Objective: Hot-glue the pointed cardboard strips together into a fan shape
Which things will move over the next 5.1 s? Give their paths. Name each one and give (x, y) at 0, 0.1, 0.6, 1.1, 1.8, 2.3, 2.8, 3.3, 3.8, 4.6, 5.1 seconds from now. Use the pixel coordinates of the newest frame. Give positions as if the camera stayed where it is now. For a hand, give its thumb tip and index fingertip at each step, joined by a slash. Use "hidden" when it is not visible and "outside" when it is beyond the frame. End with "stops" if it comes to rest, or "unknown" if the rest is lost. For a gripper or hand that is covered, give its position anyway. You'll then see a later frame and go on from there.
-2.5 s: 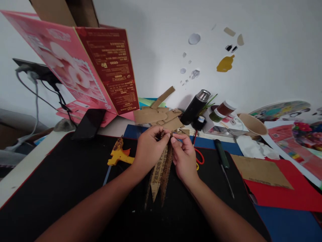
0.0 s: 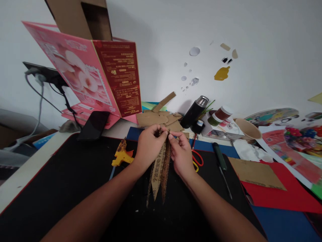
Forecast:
bunch of pointed cardboard strips: (160, 167) (160, 167) (159, 168) (160, 169) (160, 170) (161, 170) (164, 173) (164, 172) (164, 171) (166, 172) (163, 172)
left hand: (166, 132)/(168, 132) (166, 132)/(168, 132) (166, 133)/(168, 134) (166, 133)/(168, 133) (167, 134)/(168, 135) (167, 128)/(168, 135) (168, 128)/(170, 135) (170, 142)/(172, 133) (167, 141)/(170, 133) (169, 140)/(170, 132) (169, 141)/(169, 140)
right hand: (170, 135)/(170, 135) (170, 135)/(170, 135) (170, 136)/(170, 136) (170, 136)/(170, 137) (170, 137)/(170, 138) (171, 137)/(171, 138) (173, 138)/(173, 139) (174, 139)/(174, 140) (175, 142)/(172, 143) stops

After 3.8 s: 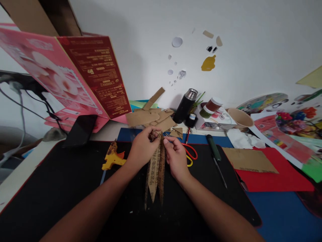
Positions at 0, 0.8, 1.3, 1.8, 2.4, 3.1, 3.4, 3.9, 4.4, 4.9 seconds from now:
bunch of pointed cardboard strips: (155, 169) (158, 170) (155, 171) (156, 172) (158, 173) (157, 172) (156, 173) (156, 172) (154, 186) (155, 187)
left hand: (157, 138)/(161, 130) (159, 138)/(160, 129) (160, 138)/(160, 138) (160, 139)/(160, 139) (160, 139)/(160, 140) (159, 138)/(159, 137) (160, 137)/(159, 137) (159, 137)/(159, 136) (169, 148)/(168, 148) (169, 150)/(169, 150)
right hand: (165, 139)/(163, 140) (165, 138)/(163, 140) (166, 140)/(164, 141) (166, 141)/(163, 142) (166, 142)/(164, 143) (167, 145)/(162, 142) (166, 145)/(162, 142) (166, 146)/(162, 145) (173, 141)/(169, 142) (172, 143)/(169, 142)

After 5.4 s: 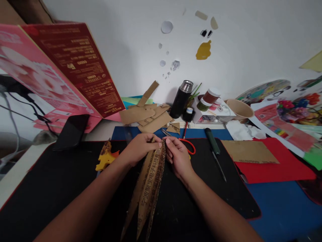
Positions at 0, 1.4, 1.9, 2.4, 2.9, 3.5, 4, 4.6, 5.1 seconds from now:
bunch of pointed cardboard strips: (150, 185) (160, 166) (159, 163) (160, 163) (160, 161) (159, 160) (159, 160) (158, 164) (156, 166)
left hand: (163, 146)/(162, 145) (162, 137)/(162, 139) (161, 133)/(159, 137) (161, 133)/(159, 137) (164, 137)/(160, 137) (160, 138)/(158, 141) (160, 139)/(160, 137) (159, 141)/(162, 142) (158, 142)/(160, 146)
right hand: (167, 139)/(164, 140) (168, 138)/(168, 148) (171, 136)/(167, 145) (171, 137)/(167, 145) (165, 142)/(162, 138) (166, 141)/(164, 138) (170, 138)/(165, 140) (169, 139)/(166, 144) (168, 140)/(166, 145)

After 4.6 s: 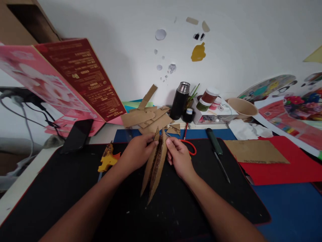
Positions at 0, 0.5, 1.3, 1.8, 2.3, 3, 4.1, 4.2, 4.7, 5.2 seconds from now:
bunch of pointed cardboard strips: (156, 165) (155, 166) (81, 136) (56, 137) (83, 148) (113, 160) (132, 168) (133, 168) (131, 168) (128, 165)
yellow hot glue gun: (108, 159) (108, 159) (108, 159) (105, 168) (110, 153) (161, 132) (167, 134) stops
left hand: (157, 141)/(161, 143) (157, 143)/(159, 147) (81, 106)/(86, 105) (52, 104)/(59, 95) unknown
right hand: (167, 139)/(164, 144) (166, 140)/(164, 146) (124, 168)/(124, 158) (113, 170)/(114, 158) (120, 154)/(120, 146) (161, 131)/(160, 140) (158, 136)/(158, 138) stops

